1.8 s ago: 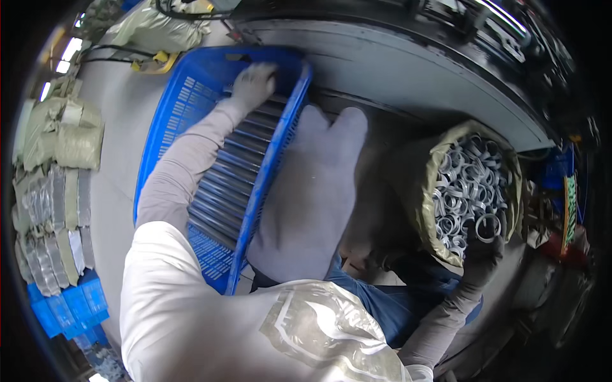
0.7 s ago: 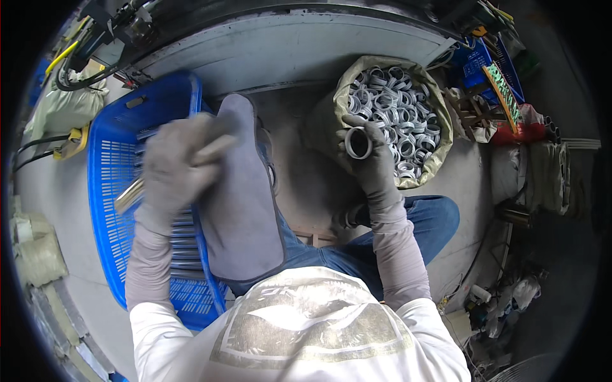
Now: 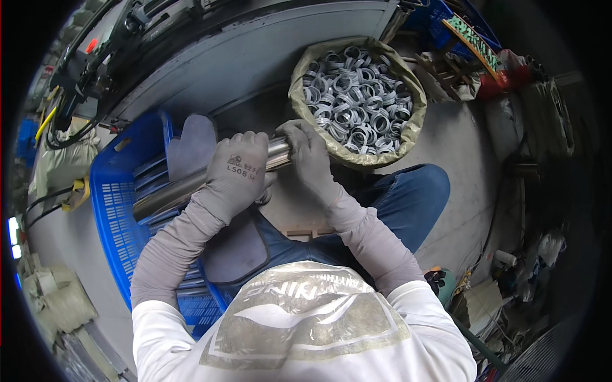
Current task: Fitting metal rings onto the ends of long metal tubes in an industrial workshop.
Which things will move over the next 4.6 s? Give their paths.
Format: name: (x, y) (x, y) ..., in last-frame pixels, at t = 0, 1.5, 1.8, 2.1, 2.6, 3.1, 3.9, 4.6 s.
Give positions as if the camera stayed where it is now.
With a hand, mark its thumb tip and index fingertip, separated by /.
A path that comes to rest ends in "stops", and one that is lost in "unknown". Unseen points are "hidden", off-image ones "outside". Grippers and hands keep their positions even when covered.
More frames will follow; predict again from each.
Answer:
shiny metal tube: (218, 176) (192, 170) (192, 171) (199, 167) (195, 178) (200, 173) (225, 165) (222, 168)
gray metal ring: hidden hidden (146, 243) (148, 232) (142, 243) (143, 240) (147, 217) (145, 215)
gray metal ring: hidden hidden hidden hidden (335, 119) (330, 120) (317, 122) (309, 122)
left hand: (269, 174)/(259, 148) (222, 167)/(208, 136) (224, 169)/(211, 139) (228, 167)/(216, 135) (226, 178)/(213, 141) (231, 174)/(220, 140) (248, 178)/(240, 138) (247, 177)/(237, 145)
right hand: (286, 138)/(280, 132) (340, 108)/(342, 98) (344, 123)/(347, 120) (346, 145)/(345, 136) (336, 123)/(339, 118) (322, 128)/(321, 112) (333, 98)/(298, 101) (292, 121)/(288, 105)

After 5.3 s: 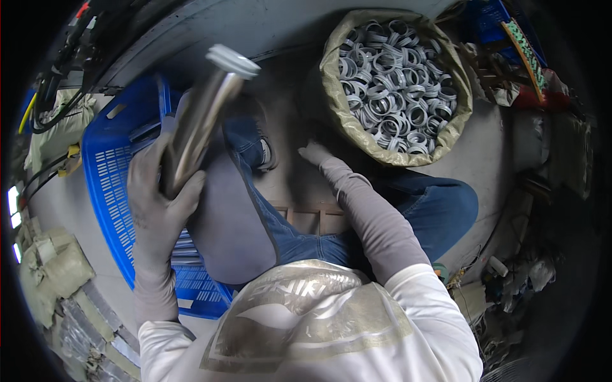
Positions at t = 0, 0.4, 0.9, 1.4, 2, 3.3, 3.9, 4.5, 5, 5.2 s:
shiny metal tube: (188, 153) (160, 172) (140, 198) (141, 195) (186, 152) hidden hidden hidden hidden hidden
gray metal ring: (233, 61) (156, 104) (133, 179) (139, 179) (282, 71) hidden hidden hidden hidden hidden
gray metal ring: hidden hidden hidden hidden hidden hidden (413, 109) (366, 120) (310, 154) hidden
left hand: (196, 180)/(171, 136) (175, 199)/(155, 166) (175, 219)/(169, 214) (175, 219)/(171, 209) (195, 167)/(181, 115) (133, 159)/(122, 147) (191, 182)/(185, 169) (173, 179)/(165, 165) (273, 188)/(266, 142) (282, 185)/(276, 140)
right hand: (289, 143)/(299, 132) (284, 132)/(294, 120) (268, 106)/(280, 101) (279, 119)/(283, 115) (389, 87)/(401, 78) (426, 95)/(417, 69) (430, 97)/(406, 81) (380, 96)/(345, 93) (308, 143)/(295, 125) (312, 139)/(298, 122)

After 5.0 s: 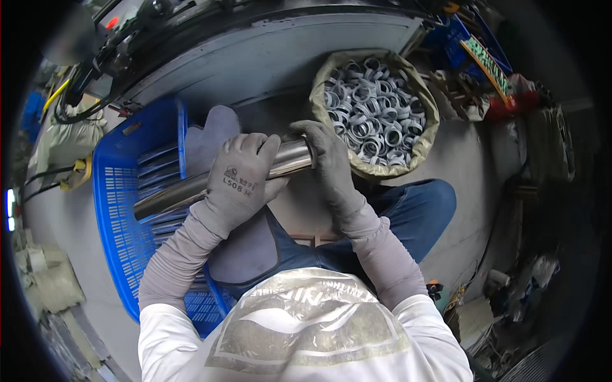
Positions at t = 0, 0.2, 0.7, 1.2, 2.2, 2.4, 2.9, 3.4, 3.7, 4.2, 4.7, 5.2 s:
shiny metal tube: (225, 179) (231, 175) (249, 137) (236, 117) (252, 163) (250, 163) (251, 159) (259, 164) (252, 164) (243, 128) hidden hidden
gray metal ring: (310, 152) hidden hidden hidden (162, 201) (162, 202) (164, 202) (164, 199) (160, 199) (145, 173) hidden hidden
gray metal ring: hidden hidden hidden hidden (346, 127) (359, 132) (364, 133) (352, 138) (349, 123) (344, 99) hidden hidden
left hand: (280, 181)/(277, 139) (287, 181)/(284, 140) (287, 189)/(280, 156) (241, 123)/(236, 87) (270, 172)/(271, 137) (269, 171)/(270, 136) (271, 171)/(271, 133) (278, 174)/(274, 148) (275, 177)/(275, 138) (247, 145)/(252, 100) outside (214, 32)/(215, 10)
right hand: (309, 142)/(299, 130) (312, 141)/(301, 129) (342, 126)/(327, 122) (369, 157)/(380, 149) (361, 133)/(355, 114) (362, 143)/(367, 104) (370, 136)/(367, 107) (333, 130)/(332, 113) (341, 119)/(323, 118) (390, 144)/(391, 135) (385, 123)/(382, 119) (400, 115)/(396, 110)

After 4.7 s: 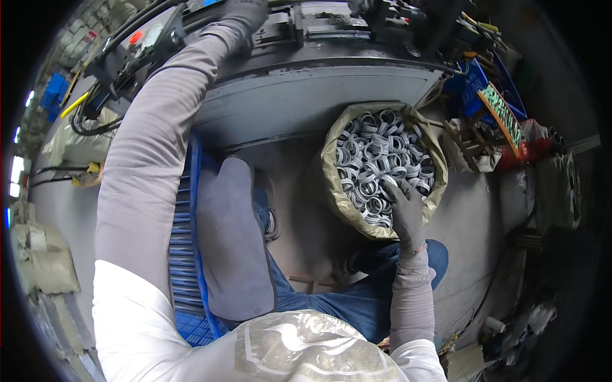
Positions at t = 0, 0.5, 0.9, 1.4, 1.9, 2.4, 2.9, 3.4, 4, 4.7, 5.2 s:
shiny metal tube: hidden hidden hidden hidden (226, 233) (244, 227) (241, 178) (255, 218) (259, 222) (257, 223) (244, 213)
gray metal ring: (389, 183) (399, 182) (407, 181) (367, 185) (336, 205) (292, 218) (238, 234) (182, 250) (174, 245) (172, 246) (165, 251)
gray metal ring: hidden hidden hidden hidden hidden hidden hidden hidden (351, 198) (338, 189) (328, 183)
left hand: (270, 6)/outside (230, 80)/(233, 57) (188, 215)/(186, 208) (200, 227)/(199, 220) (257, 237)/(258, 203) (290, 237)/(296, 198) (232, 207)/(232, 177) (260, 231)/(264, 196) (272, 236)/(273, 201) (270, 236)/(275, 199) (246, 229)/(246, 192)
right hand: (391, 187)/(388, 181) (406, 180)/(403, 172) (398, 189)/(406, 167) (383, 166)/(358, 165) (333, 197)/(325, 183) (315, 202)/(309, 191) (352, 175)/(335, 169) (389, 166)/(406, 167) (348, 203)/(350, 184) (327, 195)/(330, 180) (368, 153)/(377, 142)

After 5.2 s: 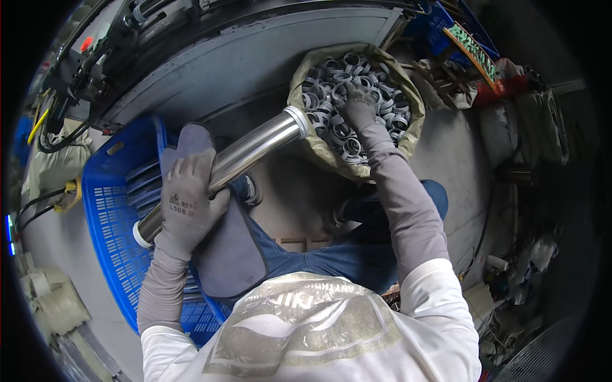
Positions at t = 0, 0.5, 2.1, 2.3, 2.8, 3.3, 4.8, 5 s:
shiny metal tube: hidden hidden hidden hidden hidden (198, 194) (144, 99) (211, 156)
gray metal ring: hidden hidden (373, 119) (367, 123) (332, 125) (303, 147) (237, 144) (140, 209)
left hand: (220, 190)/(212, 150) (217, 186)/(212, 143) (141, 181)/(138, 171) (174, 188)/(171, 178) (175, 208)/(174, 199) (236, 195)/(233, 150) (174, 92)/(170, 53) (225, 157)/(215, 118)
right hand: (337, 94)/(345, 82) (351, 100)/(350, 96) (359, 128)/(360, 98) (369, 117)/(360, 104) (346, 101)/(314, 108) (302, 128)/(285, 130) (331, 111)/(341, 99) (333, 122)/(340, 108)

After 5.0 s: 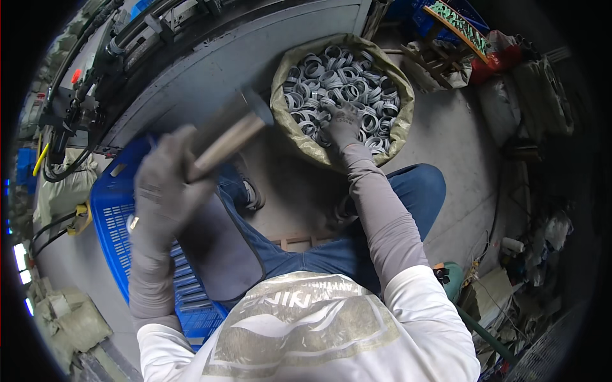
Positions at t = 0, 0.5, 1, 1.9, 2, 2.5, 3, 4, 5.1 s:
shiny metal tube: (189, 170) (199, 184) (213, 186) (203, 186) (201, 189) (201, 189) (172, 30) hidden hidden
gray metal ring: (132, 224) (143, 248) (142, 238) (144, 254) (143, 255) (141, 251) (95, 101) hidden hidden
gray metal ring: hidden hidden (296, 142) (270, 125) (268, 127) (272, 129) outside hidden hidden
gray metal ring: hidden hidden hidden hidden hidden (351, 100) (358, 102) (369, 102) (311, 121)
left hand: (203, 169)/(188, 134) (228, 183)/(216, 150) (239, 193)/(229, 159) (217, 196)/(202, 162) (216, 197)/(201, 164) (217, 198)/(204, 162) (187, 32)/(182, 3) (148, 130)/(143, 116) (182, 210)/(180, 206)
right hand: (320, 118)/(326, 103) (329, 118)/(334, 111) (279, 137)/(278, 124) (331, 114)/(352, 107) (323, 120)/(346, 114) (348, 109)/(347, 93) (344, 108)/(352, 79) (382, 92)/(362, 83) (300, 122)/(301, 105)

